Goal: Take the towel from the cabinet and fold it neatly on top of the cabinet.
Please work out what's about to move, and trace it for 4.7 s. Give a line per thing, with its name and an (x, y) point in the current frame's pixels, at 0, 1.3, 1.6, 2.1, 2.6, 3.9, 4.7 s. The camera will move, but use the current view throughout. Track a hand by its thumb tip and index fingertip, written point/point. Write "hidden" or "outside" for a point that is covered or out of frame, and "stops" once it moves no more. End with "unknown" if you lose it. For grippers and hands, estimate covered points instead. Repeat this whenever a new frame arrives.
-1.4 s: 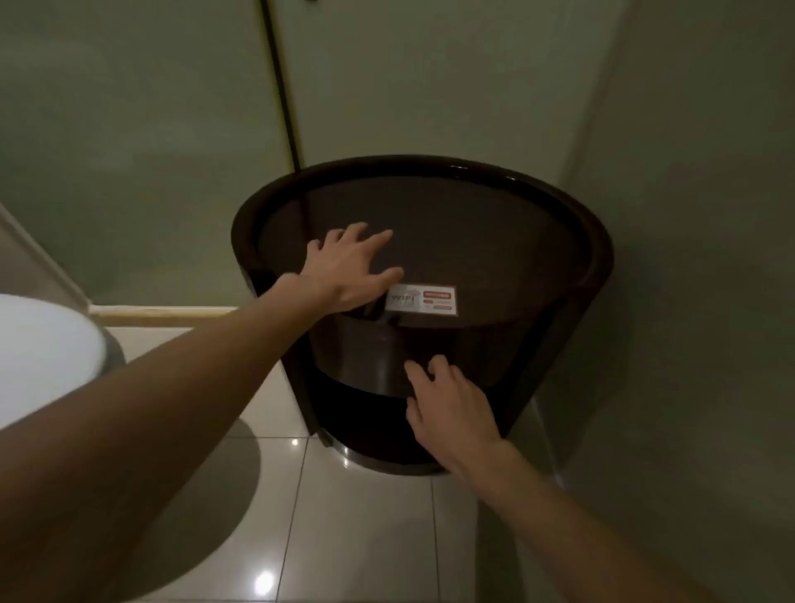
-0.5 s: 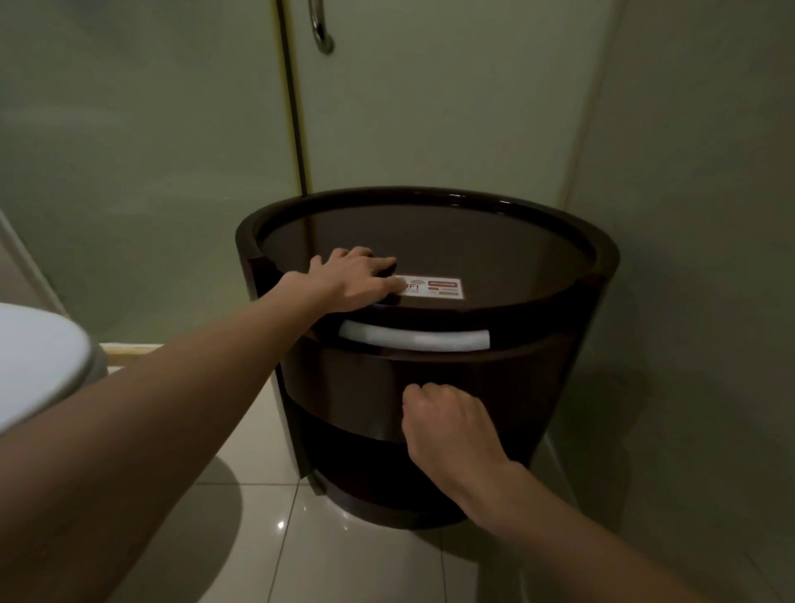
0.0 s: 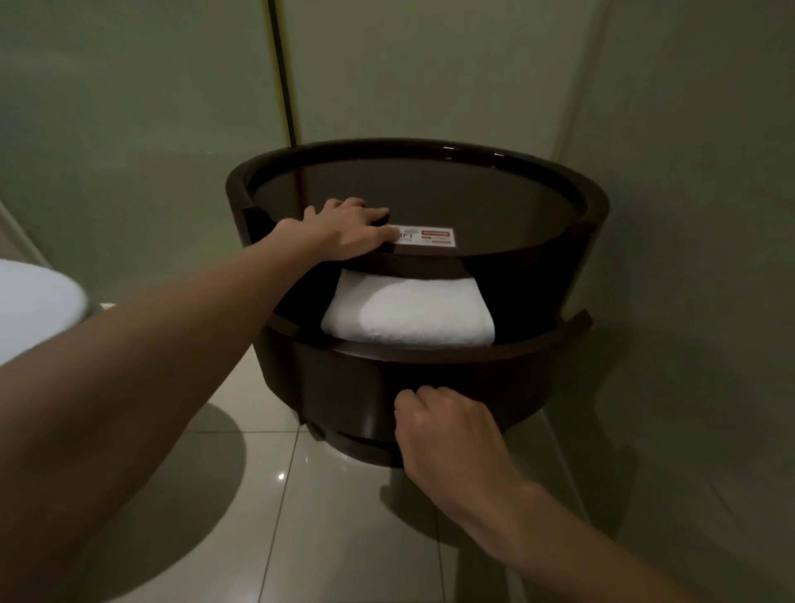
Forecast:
dark wooden curved drawer: (416, 388) (412, 435) (409, 442) stops
white folded towel: (409, 310) (409, 310) (409, 310) (397, 335) (420, 286) (414, 192) (420, 181)
left hand: (399, 231)/(385, 212) (399, 224)/(397, 201) (398, 255)/(403, 231) (392, 343)/(400, 296) (381, 319)/(403, 266) (397, 238)/(405, 185) (407, 212)/(413, 168)
right hand: (409, 443)/(413, 439) (379, 474)/(409, 478) (376, 387)/(394, 376) (417, 388)/(399, 312) (418, 294)/(424, 284) (435, 233)/(425, 188) (430, 224)/(424, 173)

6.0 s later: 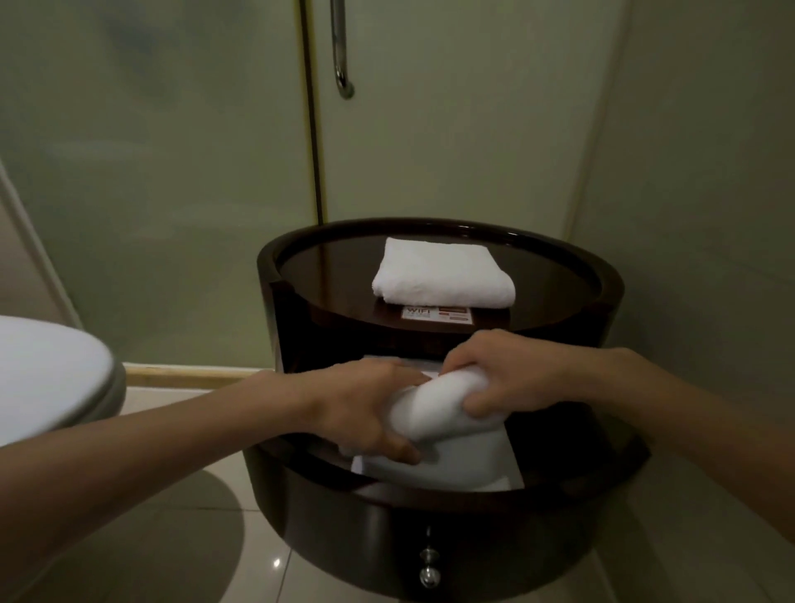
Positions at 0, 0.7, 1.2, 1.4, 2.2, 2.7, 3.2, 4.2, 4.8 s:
white folded towel: (442, 405) (426, 323) (433, 151) (438, 206) (442, 247) stops
white folded towel: (453, 466) (453, 466) (453, 466) (453, 466) (453, 466) (453, 466) (439, 436) (465, 380) (454, 297)
left hand: (423, 456)/(447, 388) (392, 283)/(409, 256) (408, 118)/(416, 83) (405, 208)/(414, 173) (435, 270)/(445, 233) (425, 407)/(441, 376) (419, 481)/(449, 425) (433, 399)/(439, 358) (427, 270)/(426, 257)
right hand: (455, 406)/(435, 392) (454, 311)/(444, 276) (464, 137)/(465, 99) (464, 212)/(459, 185) (465, 277)/(458, 237) (455, 453)/(429, 416) (468, 487)/(430, 431) (458, 373)/(463, 368) (479, 286)/(468, 271)

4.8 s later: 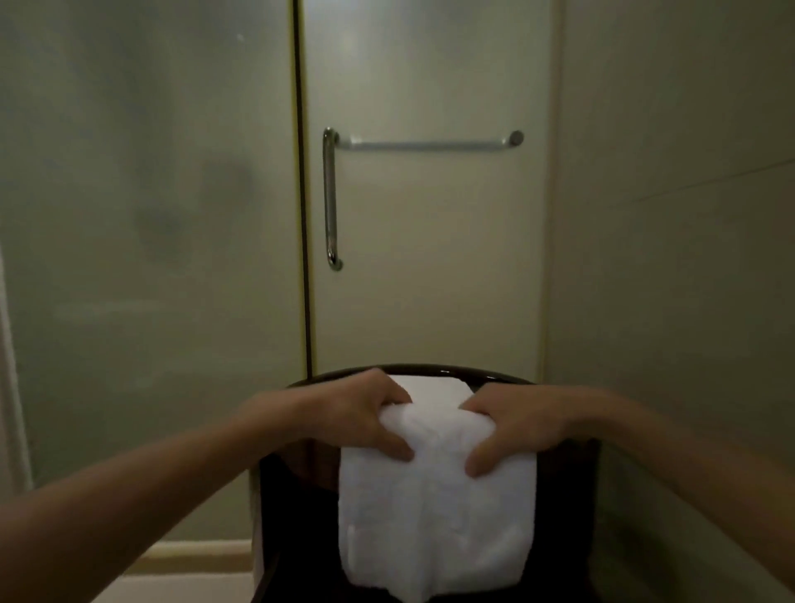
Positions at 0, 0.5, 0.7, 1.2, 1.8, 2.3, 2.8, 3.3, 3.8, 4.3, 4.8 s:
dark wooden curved drawer: (304, 589) (304, 589) (304, 589) (304, 589) (304, 589) (304, 589) (304, 589) outside outside outside outside
white folded towel: (436, 491) (421, 340) (415, 283) (416, 376) (417, 383) (416, 388) stops
left hand: (411, 450)/(409, 436) (382, 323)/(385, 298) (383, 263)/(385, 244) (398, 391)/(402, 359) (410, 408)/(415, 372) (404, 430)/(394, 374) (408, 508)/(385, 407) (404, 512)/(387, 404) stops
right hand: (459, 467)/(449, 446) (441, 302)/(441, 296) (436, 256)/(437, 243) (440, 383)/(433, 363) (436, 412)/(427, 370) (442, 455)/(434, 399) outside outside outside outside/(423, 499) (428, 586)/(429, 502)

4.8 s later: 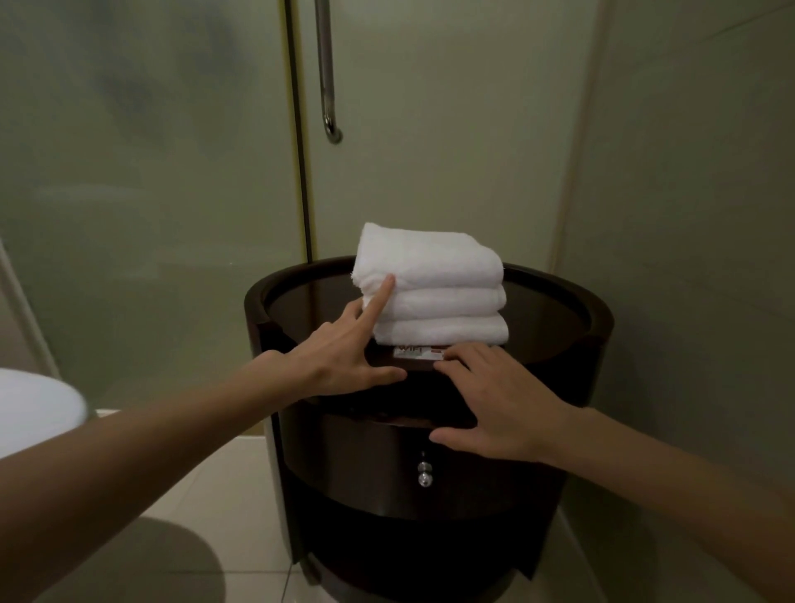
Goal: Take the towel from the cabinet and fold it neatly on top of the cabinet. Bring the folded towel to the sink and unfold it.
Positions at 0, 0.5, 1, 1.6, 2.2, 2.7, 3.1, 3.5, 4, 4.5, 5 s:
dark wooden curved drawer: (425, 463) (424, 437) (423, 427) (424, 425) (424, 425) (424, 425) (424, 425) (424, 425) hidden hidden hidden
white folded towel: (440, 331) (440, 331) (440, 331) (431, 328) (428, 313) (427, 304) (423, 313) (426, 288) (449, 100) outside outside
white folded towel: (439, 302) (439, 302) (439, 302) (427, 298) (424, 285) (429, 273) (423, 285) (426, 259) (444, 53) outside outside
white folded towel: (429, 259) (429, 259) (429, 259) (423, 255) (425, 248) (425, 242) (423, 250) (425, 223) outside outside outside
left hand: (404, 372)/(391, 273) (403, 371)/(391, 272) (408, 359)/(391, 268) (412, 335)/(406, 239) (414, 319)/(414, 243) (409, 304)/(412, 225) (405, 316)/(411, 241) (412, 286)/(414, 216) (419, 82)/(426, 10) outside outside
right hand: (428, 436)/(433, 368) (430, 416)/(442, 374) (432, 416)/(445, 381) (447, 335)/(438, 249) (453, 322)/(446, 240) (435, 308)/(442, 233) (438, 311)/(435, 244) (444, 286)/(438, 221) (464, 67)/outside outside outside

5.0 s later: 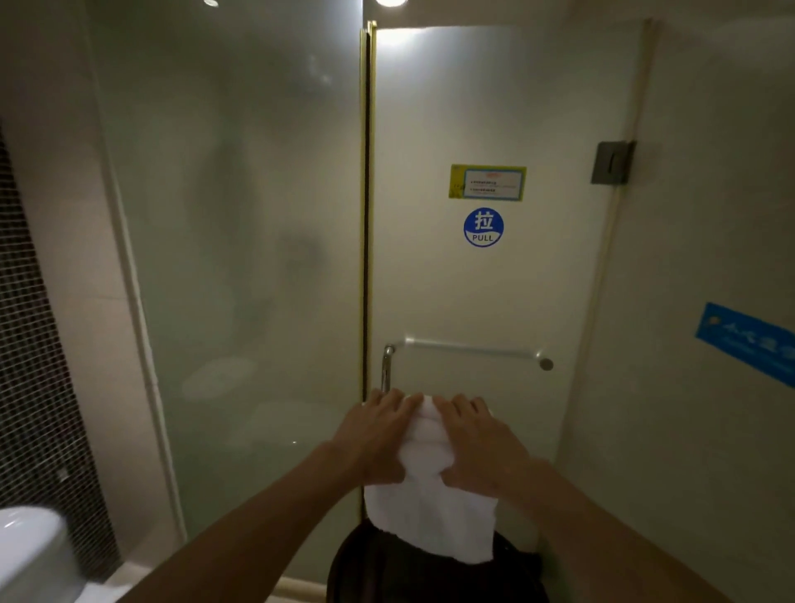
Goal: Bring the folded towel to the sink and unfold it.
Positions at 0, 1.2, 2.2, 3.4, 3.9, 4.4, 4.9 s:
white folded towel: (426, 485) (226, 548) outside hidden hidden hidden hidden
white folded towel: (426, 433) (212, 502) outside hidden hidden hidden hidden
white folded towel: (426, 407) (206, 481) outside hidden hidden hidden hidden
left hand: (401, 465)/(418, 389) (203, 550)/(201, 471) outside unknown
right hand: (439, 467)/(434, 396) (238, 532)/(222, 473) outside unknown

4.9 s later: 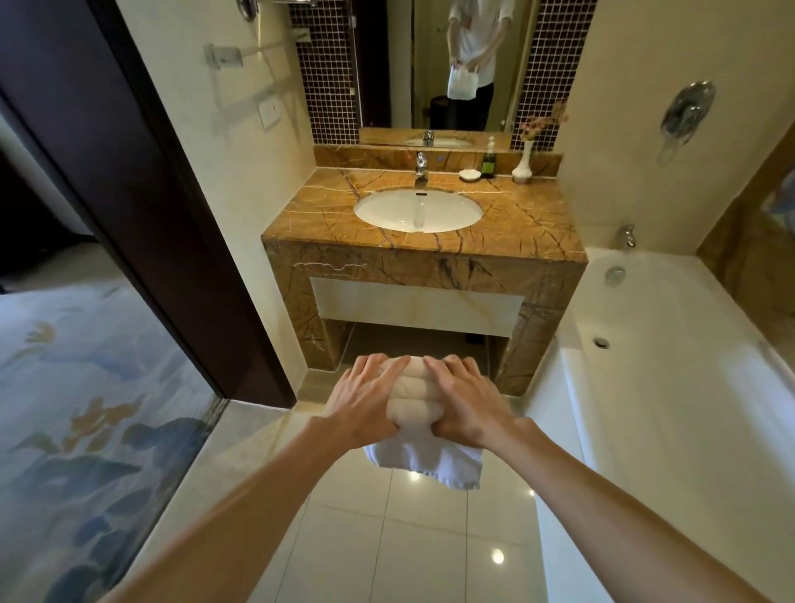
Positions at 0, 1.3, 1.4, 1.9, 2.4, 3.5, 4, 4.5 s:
white folded towel: (416, 429) (409, 257) (419, 247) (447, 203) (460, 184) (514, 160) (523, 174) (515, 202)
white folded towel: (415, 389) (409, 238) (419, 228) (448, 189) (463, 172) (515, 152) (523, 169) (517, 197)
white folded towel: (415, 367) (410, 228) (420, 219) (449, 182) (464, 166) (516, 148) (525, 159) (520, 184)
left hand: (406, 422)/(407, 351) (400, 259)/(406, 221) (409, 249)/(417, 212) (438, 208)/(446, 175) (454, 189)/(463, 161) (505, 167)/(513, 141) (513, 186)/(515, 158) (506, 213)/(511, 186)
right hand: (428, 423)/(425, 355) (418, 258)/(418, 225) (428, 249)/(428, 217) (454, 208)/(457, 179) (467, 188)/(472, 163) (520, 166)/(521, 143) (534, 187)/(533, 161) (534, 218)/(526, 187)

